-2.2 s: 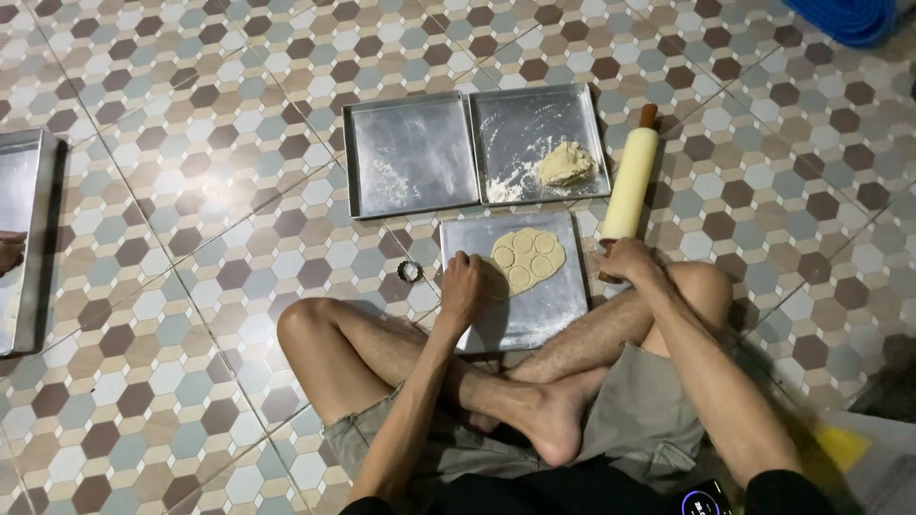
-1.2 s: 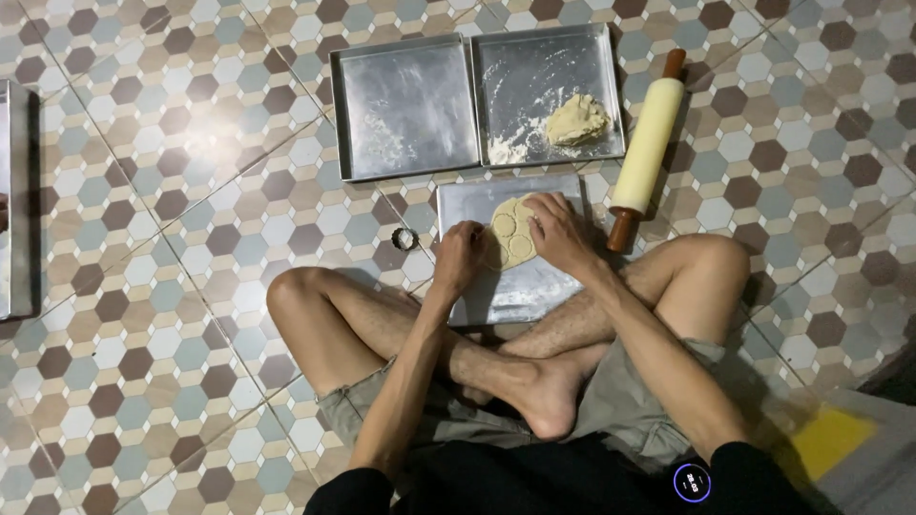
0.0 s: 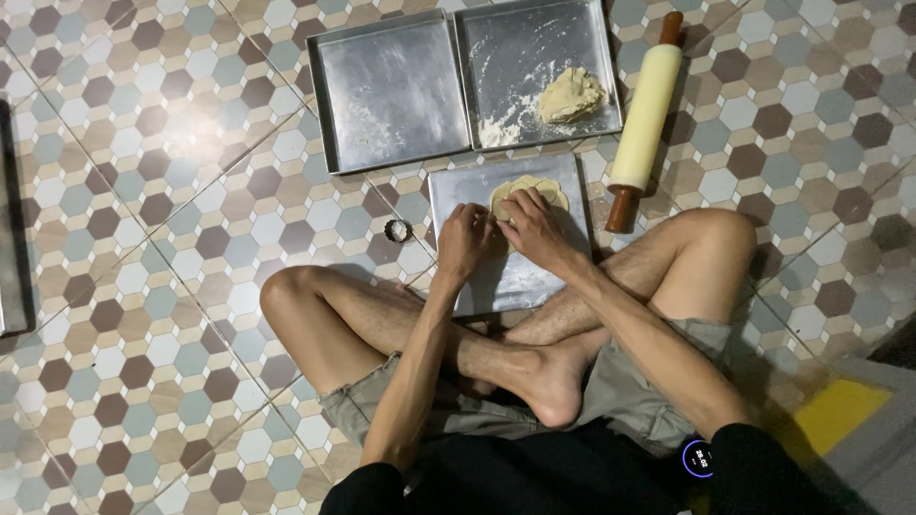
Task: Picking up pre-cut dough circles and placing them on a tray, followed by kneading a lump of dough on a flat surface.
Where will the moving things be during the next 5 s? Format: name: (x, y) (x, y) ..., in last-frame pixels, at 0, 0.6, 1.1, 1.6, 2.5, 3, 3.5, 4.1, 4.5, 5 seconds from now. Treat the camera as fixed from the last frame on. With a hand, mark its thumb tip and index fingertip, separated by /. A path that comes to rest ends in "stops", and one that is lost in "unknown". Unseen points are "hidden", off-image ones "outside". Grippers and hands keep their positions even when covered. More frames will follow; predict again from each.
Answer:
small dough circle: (516, 228) (516, 228) (516, 228) (516, 228) (516, 228) (516, 228) (509, 226) (542, 219) (553, 263) (555, 259)
left hand: (487, 220)/(484, 214) (483, 212)/(479, 209) (483, 219)/(477, 216) (482, 215)/(480, 216) (469, 220)/(461, 207) (477, 229)/(470, 213) (477, 230)/(470, 212) (471, 223)/(466, 212) (498, 231)/(497, 223) (526, 235)/(520, 234)
right hand: (500, 221)/(501, 209) (511, 253)/(508, 256) (500, 239)/(493, 225) (497, 235)/(496, 233) (530, 256)/(533, 249) (523, 230)/(511, 228) (526, 233)/(518, 230) (547, 229)/(541, 219) (550, 252)/(552, 248) (544, 227)/(547, 212)

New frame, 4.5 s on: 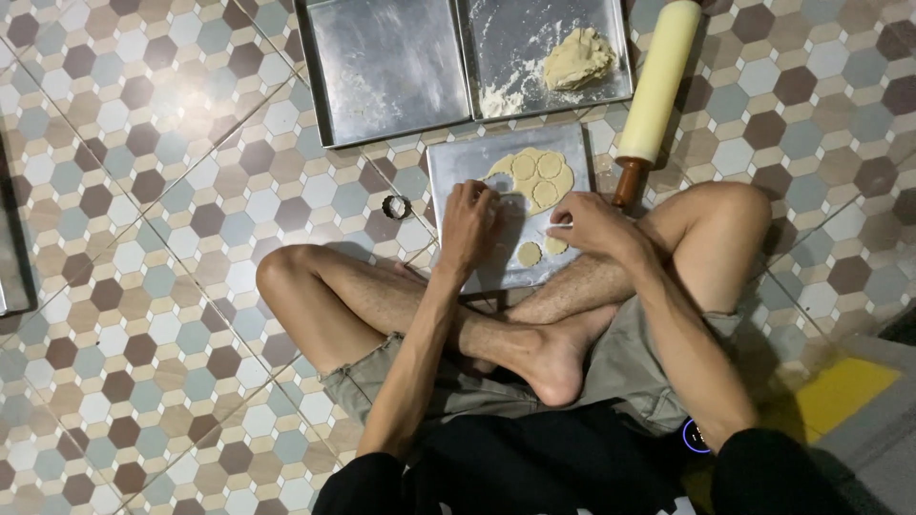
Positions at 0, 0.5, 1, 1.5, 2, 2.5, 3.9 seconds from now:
small dough circle: (545, 193) (545, 193) (545, 193) (545, 193) (546, 188) (564, 180) (576, 212)
left hand: (498, 208)/(497, 200) (528, 212)/(522, 210) (528, 211)/(522, 209) (527, 211)/(521, 210) (526, 211)/(518, 210) (522, 211)/(516, 208) (513, 216)/(508, 209)
right hand: (552, 230)/(555, 225) (547, 204)/(551, 187) (546, 203)/(548, 188) (546, 202)/(548, 186) (545, 201)/(547, 195) (558, 183)/(561, 183) (596, 200)/(600, 202)

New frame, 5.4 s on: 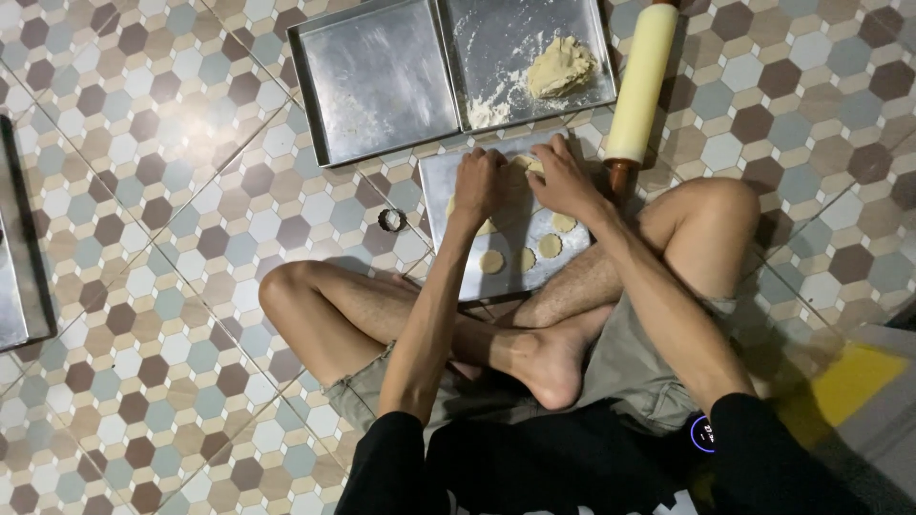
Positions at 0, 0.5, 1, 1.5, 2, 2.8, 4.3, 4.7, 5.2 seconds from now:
rolled dough sheet: (518, 166) (519, 172) (518, 196) (516, 194) (501, 192) stops
small dough circle: (509, 176) (509, 176) (509, 176) (509, 176) (509, 176) hidden (435, 117) stops
small dough circle: (532, 174) (532, 174) (532, 174) (532, 174) (534, 173) (542, 168) (553, 158) stops
left hand: (506, 171)/(502, 165) (507, 182)/(506, 170) (507, 201)/(506, 196) (505, 216)/(503, 198) (498, 183)/(491, 175) (515, 180)/(514, 168) (434, 113)/(433, 106) (433, 113)/(431, 111) (429, 115)/(424, 110)
right hand: (531, 172)/(532, 155) (529, 171)/(533, 168) (537, 190)/(535, 175) (530, 194)/(532, 194) (534, 180)/(545, 189) (544, 178)/(539, 165) (557, 163)/(550, 154) stops

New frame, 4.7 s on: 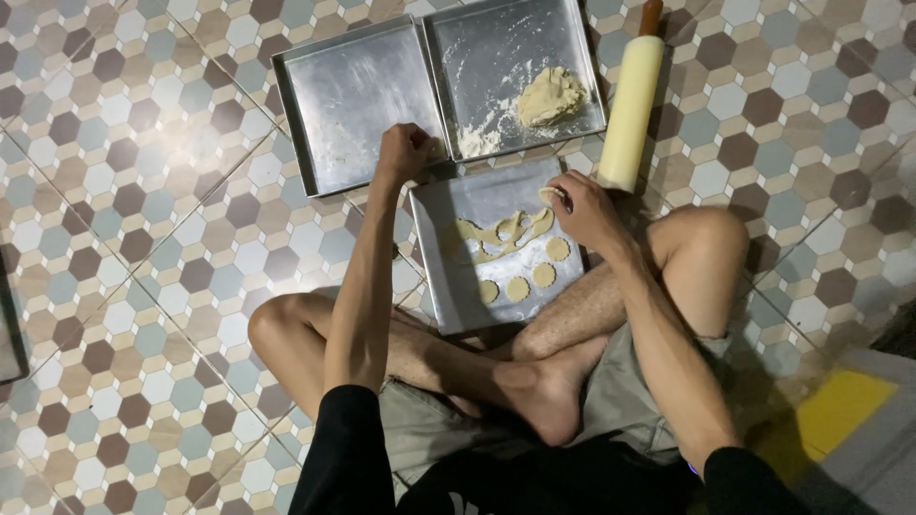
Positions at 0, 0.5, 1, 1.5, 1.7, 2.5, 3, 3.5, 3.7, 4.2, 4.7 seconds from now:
small dough circle: (557, 249) (557, 249) (557, 249) (557, 249) (557, 249) (557, 249) (557, 249) (557, 249) (555, 244) (516, 238) (423, 183)
small dough circle: (550, 192) (551, 192) (551, 194) (527, 202) (511, 212) (411, 151) stops
left hand: (431, 143)/(429, 140) (427, 146)/(422, 140) (438, 155)/(433, 150) (450, 170)/(444, 165) (503, 222)/(498, 207) (406, 150)/(402, 139) (407, 154)/(405, 148) (404, 148)/(399, 145) (411, 151)/(410, 146) (514, 247)/(505, 229) (427, 179)/(423, 175)
right hand: (554, 194)/(548, 188) (555, 195)/(549, 190) (554, 197)/(549, 192) (534, 201)/(530, 189) (519, 210)/(519, 195) (532, 208)/(527, 204) (530, 213)/(527, 207) (562, 236)/(564, 225) (553, 252)/(561, 236) (526, 245)/(527, 234) (532, 228)/(529, 221)

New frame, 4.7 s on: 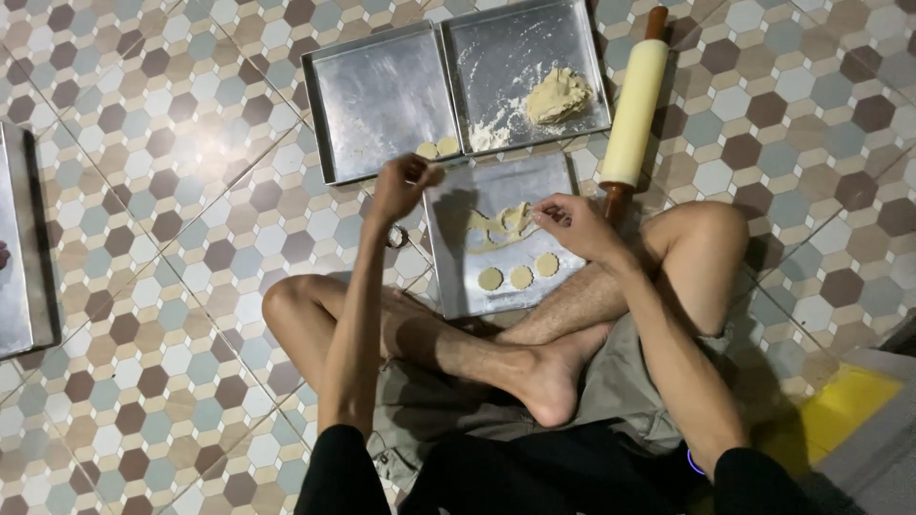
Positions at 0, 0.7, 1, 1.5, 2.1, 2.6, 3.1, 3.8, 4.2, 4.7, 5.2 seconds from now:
small dough circle: (547, 263) (547, 263) (547, 263) (547, 263) (539, 263) (474, 238) (384, 162) stops
small dough circle: (432, 175) (411, 154) (410, 152) (406, 151) (398, 156) stops
left hand: (436, 170)/(432, 167) (400, 153)/(395, 152) (401, 152)/(395, 152) (398, 152)/(396, 152) (414, 181)/(407, 173) (479, 239)/(478, 235) (379, 161)/(376, 154) (380, 163)/(374, 157) (379, 156)/(373, 149) (488, 277)/(487, 261) (483, 297)/(482, 279)
right hand: (534, 218)/(532, 212) (533, 217)/(530, 213) (536, 219)/(533, 215) (544, 235)/(543, 222) (539, 273)/(541, 264) (498, 245)/(496, 240) (512, 255)/(508, 250) (521, 258)/(517, 247) (516, 289)/(515, 262) (521, 282)/(519, 273) (518, 272)/(521, 267)

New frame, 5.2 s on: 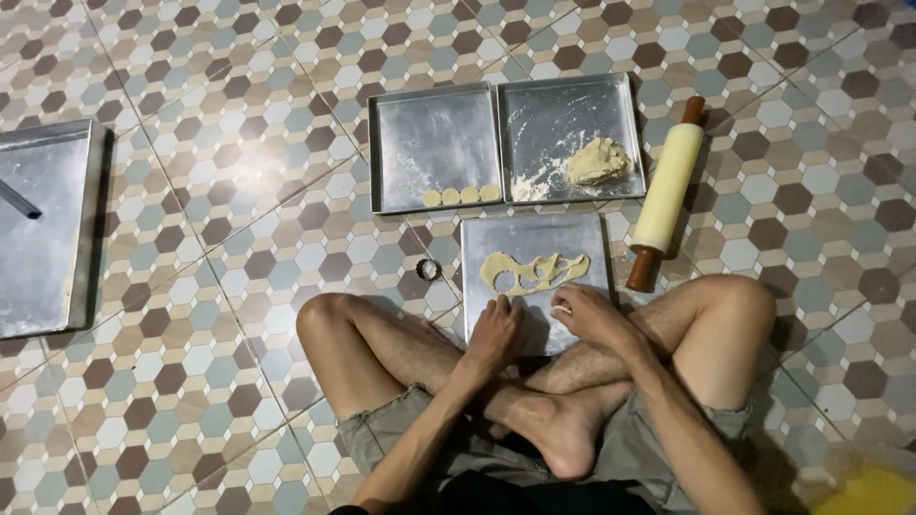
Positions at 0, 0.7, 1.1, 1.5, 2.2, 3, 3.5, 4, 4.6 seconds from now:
small dough circle: hidden (511, 291) (416, 194) (419, 194) stops
small dough circle: (560, 309) (564, 310) (555, 308) (556, 309) (556, 308) (550, 308) (532, 291) (405, 196) (402, 196)
left hand: (515, 333)/(517, 315) (465, 272)/(463, 260) (422, 204)/(421, 197) (412, 194)/(415, 188) (411, 196)/(413, 189) (432, 194)/(428, 186) (530, 293)/(525, 291) (399, 194)/(401, 189) (400, 192)/(404, 188)
right hand: (554, 312)/(557, 308) (554, 311)/(555, 305) (553, 313)/(553, 306) (553, 312)/(555, 306) (552, 310)/(555, 305) (551, 306)/(550, 302) (544, 287)/(545, 282) (547, 295)/(546, 293) (550, 296)/(546, 295)

